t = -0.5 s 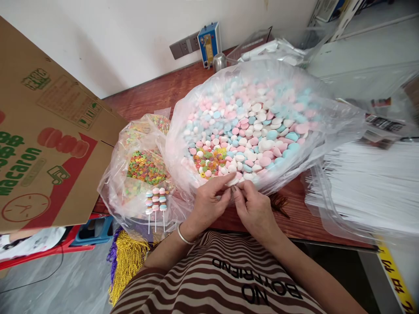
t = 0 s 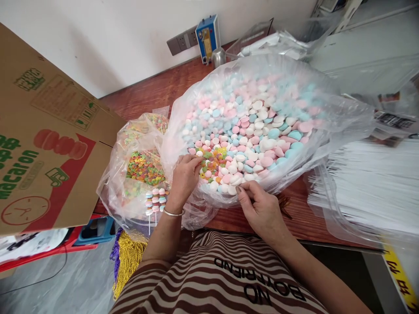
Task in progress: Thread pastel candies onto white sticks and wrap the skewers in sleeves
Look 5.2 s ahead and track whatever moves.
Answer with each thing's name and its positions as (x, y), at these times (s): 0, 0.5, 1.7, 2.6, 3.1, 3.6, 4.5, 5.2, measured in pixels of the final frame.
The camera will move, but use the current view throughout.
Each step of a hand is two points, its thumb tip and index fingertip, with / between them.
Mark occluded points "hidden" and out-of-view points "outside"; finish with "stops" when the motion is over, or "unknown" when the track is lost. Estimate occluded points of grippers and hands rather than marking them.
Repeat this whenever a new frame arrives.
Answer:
white stick: (233, 174) (220, 173) (212, 174) (228, 185) (246, 185) (286, 183) (278, 183) (264, 187)
white marshmallow candy: (237, 180) (225, 179) (218, 180) (225, 179) (242, 178) (284, 175) (274, 176) (260, 181)
green gummy candy: hidden (202, 162) (207, 167) (219, 174) (237, 173) (280, 168) (271, 168) (256, 174)
left hand: (200, 165)/(205, 160) (201, 168)/(204, 164) (210, 172)/(208, 165) (218, 177)/(217, 174) (223, 176)/(227, 166) (233, 173)/(232, 172) (224, 158)/(231, 156) (224, 162)/(228, 156)
right hand: (239, 190)/(238, 194) (227, 189)/(228, 193) (223, 188)/(227, 197) (230, 193)/(226, 197) (242, 187)/(242, 199) (281, 184)/(268, 188) (273, 185)/(269, 196) (260, 190)/(262, 203)

